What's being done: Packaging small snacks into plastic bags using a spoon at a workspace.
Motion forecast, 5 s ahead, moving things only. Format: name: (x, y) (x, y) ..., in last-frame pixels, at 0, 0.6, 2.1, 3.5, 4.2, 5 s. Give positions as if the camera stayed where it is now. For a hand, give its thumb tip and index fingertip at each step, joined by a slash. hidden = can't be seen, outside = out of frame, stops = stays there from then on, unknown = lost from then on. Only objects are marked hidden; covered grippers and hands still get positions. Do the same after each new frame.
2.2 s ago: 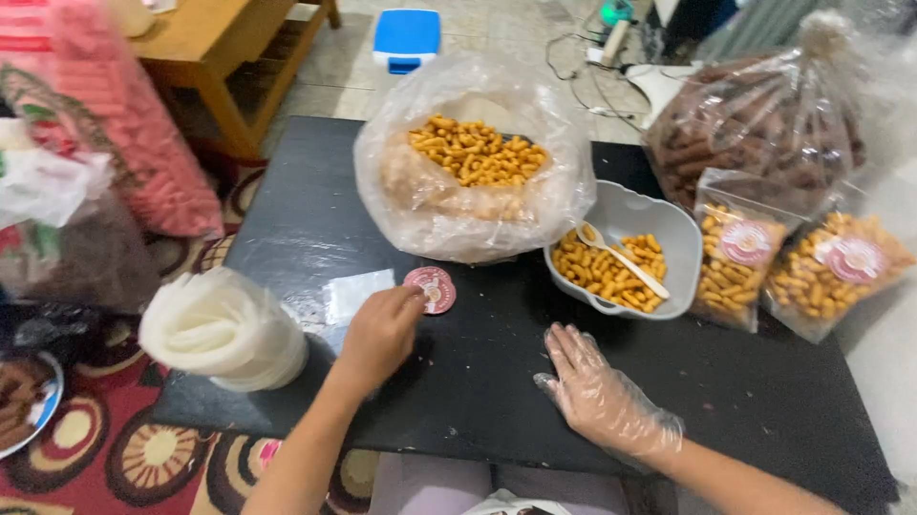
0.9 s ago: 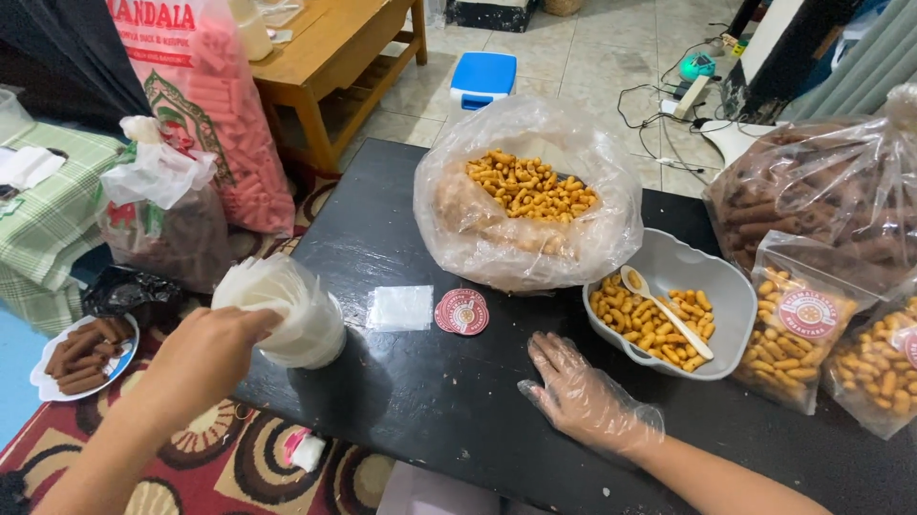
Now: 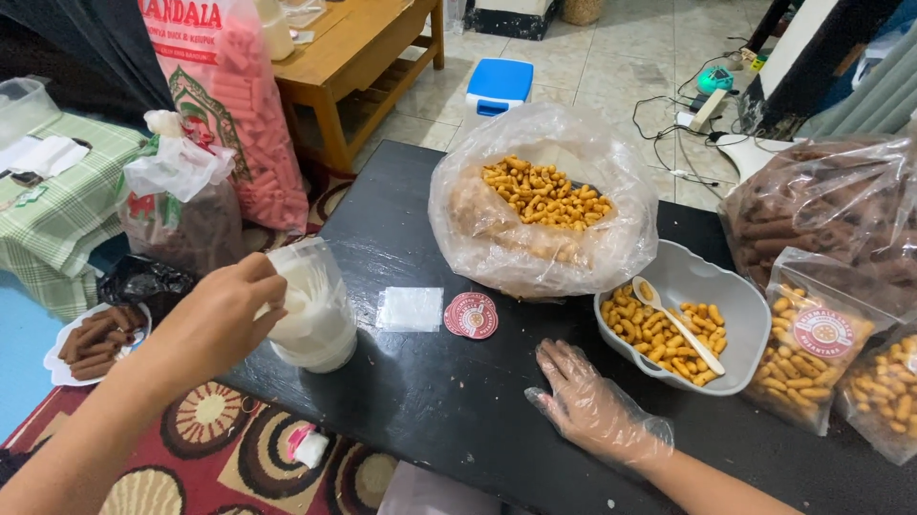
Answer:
clear plastic zip bag: (305, 285) (304, 293) (299, 286) (548, 402) (550, 393) (550, 401)
left hand: (288, 311)/(273, 314) (261, 304)/(241, 312) (232, 254)/(249, 265) (512, 319)/(498, 275) (527, 352)/(527, 316) (514, 354)/(544, 336)
right hand: (536, 397)/(538, 354) (535, 397)/(537, 353) (535, 396)/(538, 353) (569, 369)/(561, 375) (566, 364)/(560, 369) (572, 357)/(559, 359)

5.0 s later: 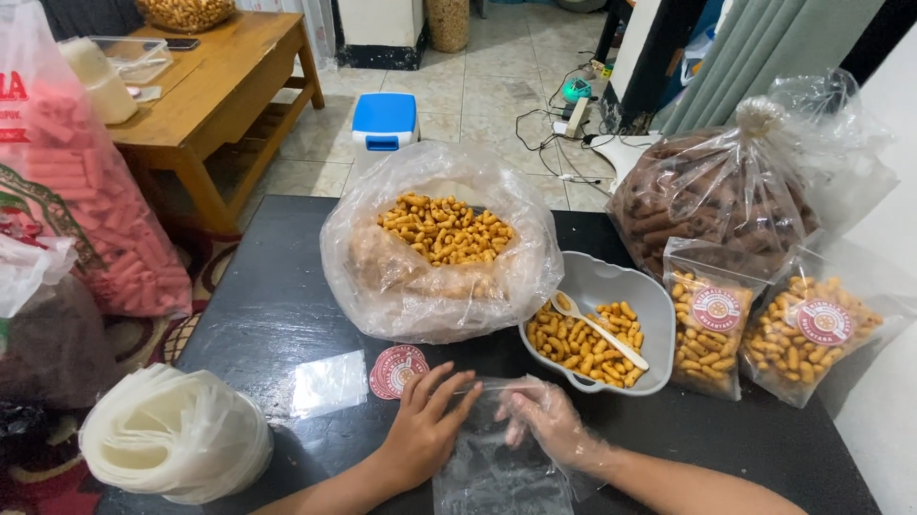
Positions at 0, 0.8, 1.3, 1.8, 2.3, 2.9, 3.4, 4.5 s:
clear plastic zip bag: (499, 454) (488, 478) (496, 486) (503, 493) (503, 429) (510, 361) (484, 428) (489, 399)
left hand: (451, 412)/(477, 387) (437, 427)/(455, 420) (476, 469)/(470, 459) (480, 459)/(461, 460) (472, 443)/(467, 369) (439, 404)/(442, 354) outside/(479, 414) (482, 445)/(464, 365)
right hand: (511, 396)/(498, 401) (501, 422)/(486, 407) (508, 436)/(505, 446) (473, 488)/(507, 463) (569, 406)/(558, 400) (553, 423)/(573, 430) (531, 480)/(557, 483) (615, 348)/(610, 338)

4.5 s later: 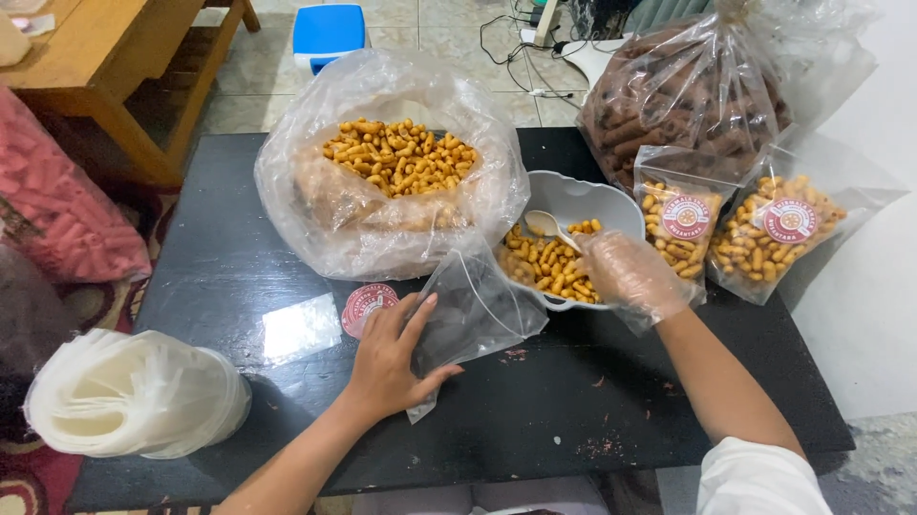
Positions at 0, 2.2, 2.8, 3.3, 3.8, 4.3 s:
white plastic spoon: (570, 242) (577, 240) (600, 219) (550, 246) (588, 214) (580, 217)
right hand: (587, 263)/(582, 253) (602, 233)/(587, 234) (642, 215)/(622, 210) (594, 254)/(567, 237) (613, 231)/(606, 225) (637, 201)/(606, 204)

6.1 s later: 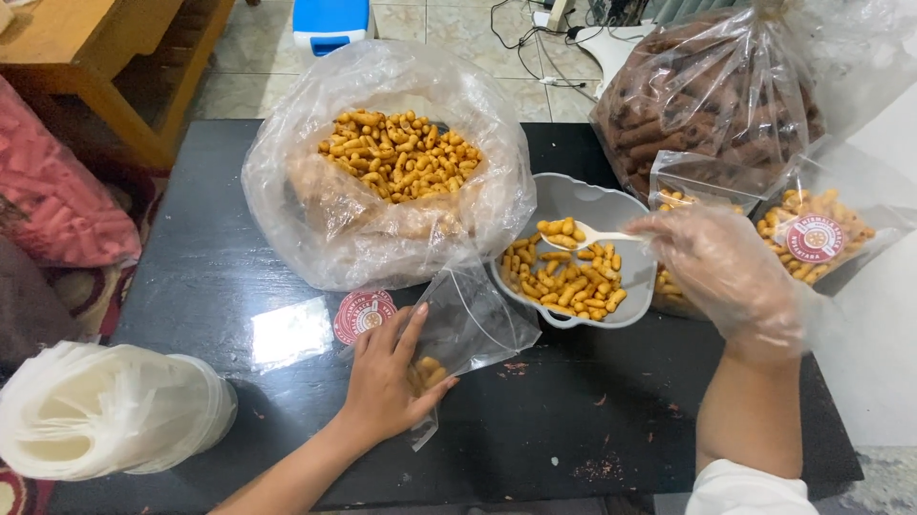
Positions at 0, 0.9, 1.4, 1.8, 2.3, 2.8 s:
white plastic spoon: (606, 236) (594, 232) (589, 235) (552, 274) (636, 232) (593, 246)
right hand: (648, 236)/(626, 230) (626, 245)/(593, 223) (635, 237)/(615, 224) (604, 283)/(570, 263) (692, 259)/(676, 222) (625, 242)/(607, 239)

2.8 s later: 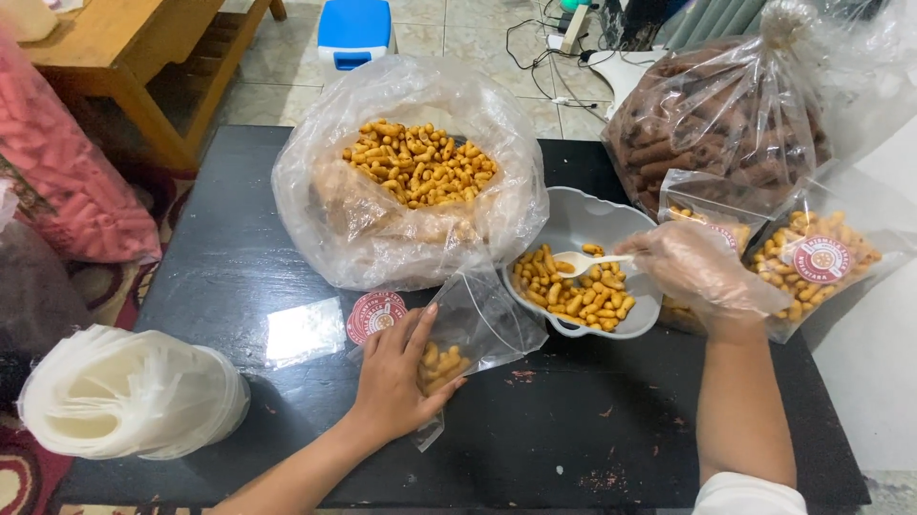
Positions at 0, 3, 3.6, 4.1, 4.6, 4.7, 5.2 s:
white plastic spoon: (603, 259) (617, 262) (581, 279) (617, 242) (594, 253) (605, 250) (593, 266)
right hand: (636, 256)/(618, 253) (644, 260)/(632, 257) (632, 289)/(599, 270) (679, 253)/(646, 219) (629, 254)/(613, 245) (640, 251)/(622, 247) (630, 287)/(610, 262)

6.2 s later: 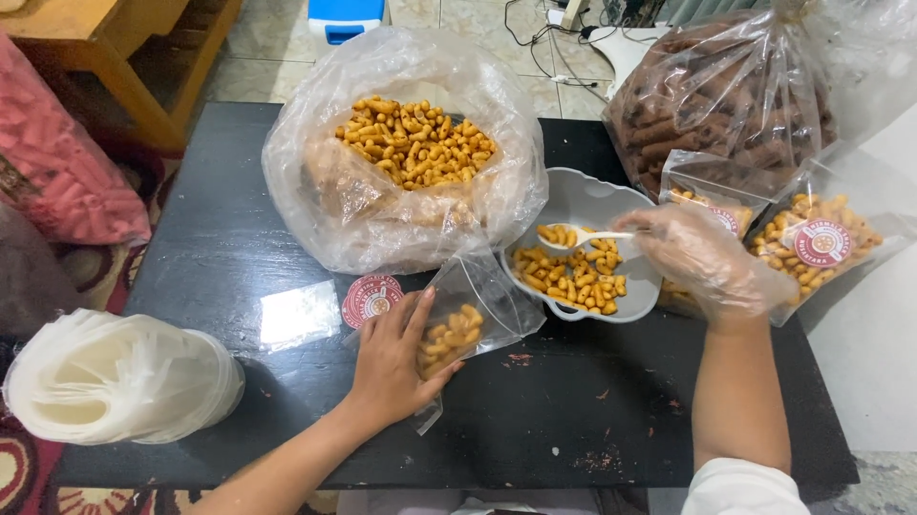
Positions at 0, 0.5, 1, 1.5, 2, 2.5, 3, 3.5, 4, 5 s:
clear plastic zip bag: (467, 320) (465, 322) (469, 323) (470, 336) (470, 343) (468, 342) (459, 331) (489, 322) (479, 325) (479, 319)
white plastic spoon: (598, 235) (564, 273) (613, 233) (665, 264) (630, 280) (666, 261) (631, 273) (606, 255) (599, 246) (608, 255)
left hand: (459, 364)/(430, 293) (457, 363)/(431, 293) (457, 366)/(430, 297) (451, 383)/(430, 312) (453, 391)/(431, 308) (455, 388)/(425, 307) (448, 371)/(421, 297) (469, 361)/(457, 287) (464, 365)/(444, 289) (463, 359)/(432, 281)
right hand: (632, 236)/(615, 230) (610, 291)/(586, 265) (660, 253)/(656, 238) (711, 256)/(709, 259) (661, 263)/(656, 276) (671, 252)/(680, 262) (649, 268)/(657, 262) (621, 260)/(625, 268) (607, 245)/(613, 249) (634, 255)/(628, 246)

